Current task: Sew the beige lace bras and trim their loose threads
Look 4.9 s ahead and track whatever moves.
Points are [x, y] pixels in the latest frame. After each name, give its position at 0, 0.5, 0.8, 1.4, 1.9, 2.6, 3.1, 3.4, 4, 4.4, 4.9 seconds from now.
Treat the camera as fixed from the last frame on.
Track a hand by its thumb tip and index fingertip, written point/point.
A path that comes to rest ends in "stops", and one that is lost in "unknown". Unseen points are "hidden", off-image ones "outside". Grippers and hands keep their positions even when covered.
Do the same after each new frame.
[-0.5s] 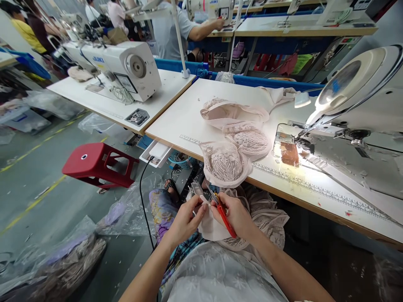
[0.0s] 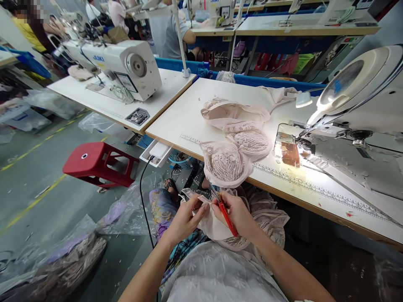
red and yellow scissors: [224, 211] [222, 210] [223, 211] [223, 211] [238, 207] [234, 210] [242, 206] [225, 208] [233, 200] [231, 198] [229, 196]
beige lace bra: [228, 232] [228, 232] [228, 233] [227, 232] [239, 228] [239, 224] [239, 226] [239, 236] [263, 241] [270, 244] [274, 257]
left hand: [208, 204]/[208, 210] [209, 203]/[207, 210] [210, 203]/[207, 208] [210, 203]/[209, 208] [200, 205]/[200, 206] [202, 203]/[203, 205] [196, 203]/[197, 204] [192, 205]/[193, 192] [207, 195]/[206, 197] [205, 192]/[206, 194] [205, 187]/[203, 194]
right hand: [212, 207]/[218, 208] [211, 207]/[217, 209] [211, 208]/[217, 209] [211, 208]/[216, 208] [220, 210]/[225, 209] [221, 205]/[226, 207] [221, 203]/[225, 201] [218, 207]/[219, 203] [217, 198]/[221, 190] [215, 194]/[221, 196] [212, 193]/[217, 192]

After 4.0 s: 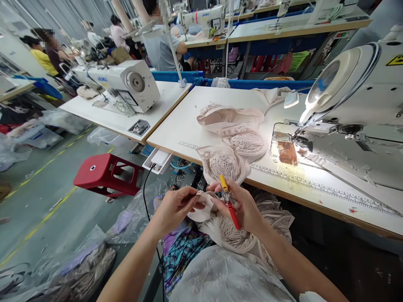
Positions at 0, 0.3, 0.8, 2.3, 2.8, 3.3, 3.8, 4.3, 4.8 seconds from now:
red and yellow scissors: [229, 201] [226, 200] [225, 198] hidden hidden outside [356, 293] [296, 173] [241, 137]
beige lace bra: [233, 232] [234, 232] [234, 236] [232, 240] [250, 236] [256, 235] stops
beige lace bra: [232, 155] [232, 155] [232, 155] [232, 155] [232, 155] [232, 155] [232, 155] [221, 163] [203, 153]
left hand: [203, 198]/[204, 201] [201, 195]/[203, 198] [200, 191]/[200, 197] [194, 208]/[199, 212] [162, 202]/[165, 214] [231, 247]/[245, 239] [236, 211]/[240, 196] [194, 150]/[194, 150] [209, 171]/[207, 159]

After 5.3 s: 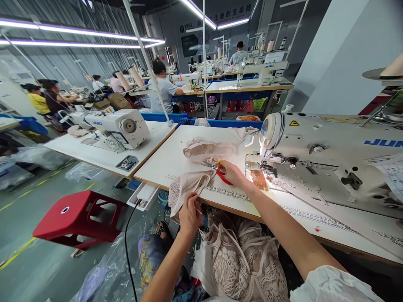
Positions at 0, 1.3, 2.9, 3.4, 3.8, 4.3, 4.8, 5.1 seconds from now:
red and yellow scissors: [220, 172] [176, 215] [204, 244] [202, 243] [200, 242] [212, 248] [216, 248] [211, 251]
beige lace bra: [189, 186] [174, 260] [196, 266] [197, 269] [197, 269] [197, 265] [200, 264] [199, 261]
left hand: [198, 202]/[199, 196] [166, 224]/[172, 227] [178, 244]/[181, 236] [182, 247]/[188, 236] [185, 247]/[187, 251] [176, 246]/[179, 252] [172, 251]/[176, 255] [166, 248]/[170, 250]
right hand: [219, 170]/[220, 171] [159, 226]/[169, 226] [191, 246]/[197, 241] unknown

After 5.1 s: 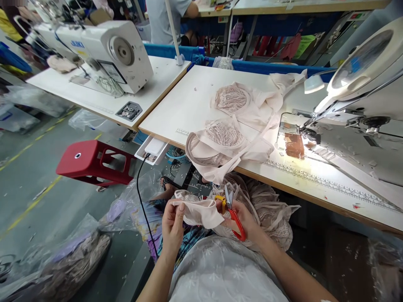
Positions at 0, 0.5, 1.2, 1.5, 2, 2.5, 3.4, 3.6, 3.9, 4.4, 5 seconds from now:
red and yellow scissors: [230, 211] [234, 206] [231, 206] [230, 208] [232, 207] [222, 207] [221, 198] [220, 197] [223, 200] [227, 197] [223, 197]
beige lace bra: [217, 220] [216, 218] [219, 223] [220, 222] [220, 222] [218, 223] [224, 222] [224, 222] [229, 228] [235, 228] [234, 229]
left hand: [182, 205]/[185, 205] [183, 204]/[186, 204] [187, 208]/[190, 209] [189, 207]/[191, 209] [188, 201]/[191, 203] [180, 198]/[177, 193] [198, 191]/[201, 195] [198, 191]/[200, 197] [194, 194]/[197, 198] [193, 195]/[193, 198] [191, 196]/[191, 199]
right hand: [213, 222]/[212, 212] [218, 204]/[220, 210] [216, 212]/[219, 209] [214, 206]/[219, 206] [216, 204]/[218, 200] [216, 205]/[212, 201] [206, 197]/[211, 191] [206, 196]/[212, 193] [206, 201]/[215, 197] [220, 205]/[232, 197] [215, 199]/[229, 195]

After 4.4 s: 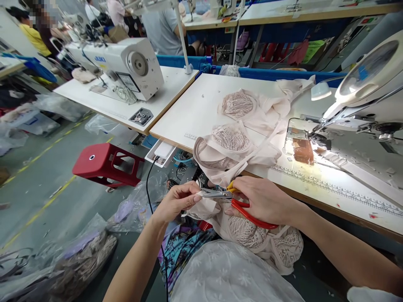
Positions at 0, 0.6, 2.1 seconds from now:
red and yellow scissors: [234, 200] [230, 200] [221, 170]
beige lace bra: [242, 231] [241, 231] [212, 186]
left hand: [201, 197]/[201, 200] [199, 197]/[199, 201] [197, 158]/[189, 170]
right hand: [227, 208]/[238, 200] [222, 202]/[236, 198] [216, 169]/[224, 166]

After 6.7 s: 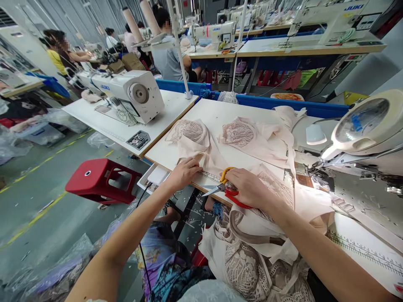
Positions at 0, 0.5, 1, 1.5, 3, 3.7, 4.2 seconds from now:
red and yellow scissors: [224, 187] [225, 187] [225, 188] [230, 192] [234, 160] [218, 178] outside
beige lace bra: [196, 145] [198, 144] [197, 144] [198, 144] [197, 144] [182, 189] outside
left hand: [197, 169]/[202, 171] [198, 171]/[203, 172] [197, 172]/[203, 171] [196, 173]/[203, 171] [194, 152]/[200, 148] [140, 183]/[141, 182] [163, 276]/[171, 283]
right hand: [228, 187]/[224, 186] [230, 187]/[224, 186] [230, 188]/[226, 187] [238, 190]/[230, 189] [230, 162]/[232, 164] [210, 187]/[214, 188] outside

